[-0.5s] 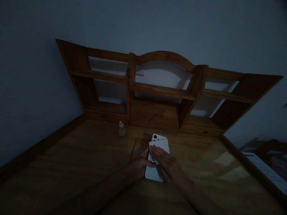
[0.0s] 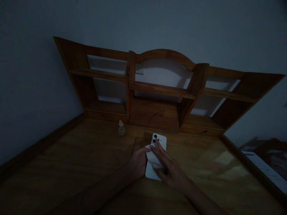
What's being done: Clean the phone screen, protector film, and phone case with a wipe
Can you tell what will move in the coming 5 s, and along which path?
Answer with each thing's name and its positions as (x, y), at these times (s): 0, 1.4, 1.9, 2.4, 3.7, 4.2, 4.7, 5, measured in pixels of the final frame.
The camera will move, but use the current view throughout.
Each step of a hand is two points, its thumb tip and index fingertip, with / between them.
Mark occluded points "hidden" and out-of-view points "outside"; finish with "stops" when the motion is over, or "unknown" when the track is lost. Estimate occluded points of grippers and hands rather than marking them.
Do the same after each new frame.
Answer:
white cleaning wipe: (153, 156) (150, 156) (147, 163) (151, 174) (149, 171) (152, 179) (160, 180) (163, 180)
left hand: (153, 151)/(160, 150) (152, 151)/(154, 150) unknown
right hand: (158, 167)/(153, 149) (157, 167)/(148, 153) (155, 174)/(144, 160) (159, 180)/(148, 176) (160, 178)/(146, 168) (158, 184)/(148, 179) (168, 178)/(156, 181) (168, 176)/(159, 182)

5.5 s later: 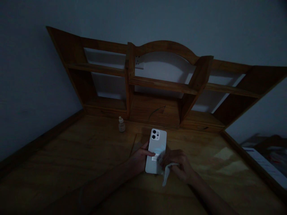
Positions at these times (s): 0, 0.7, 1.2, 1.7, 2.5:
white cleaning wipe: (166, 170) (167, 162) (166, 157) (166, 147) (165, 140)
right hand: (169, 165)/(164, 171) (174, 157)/(165, 160) (176, 153)/(167, 155) (174, 151)/(167, 147) (172, 150)/(166, 138)

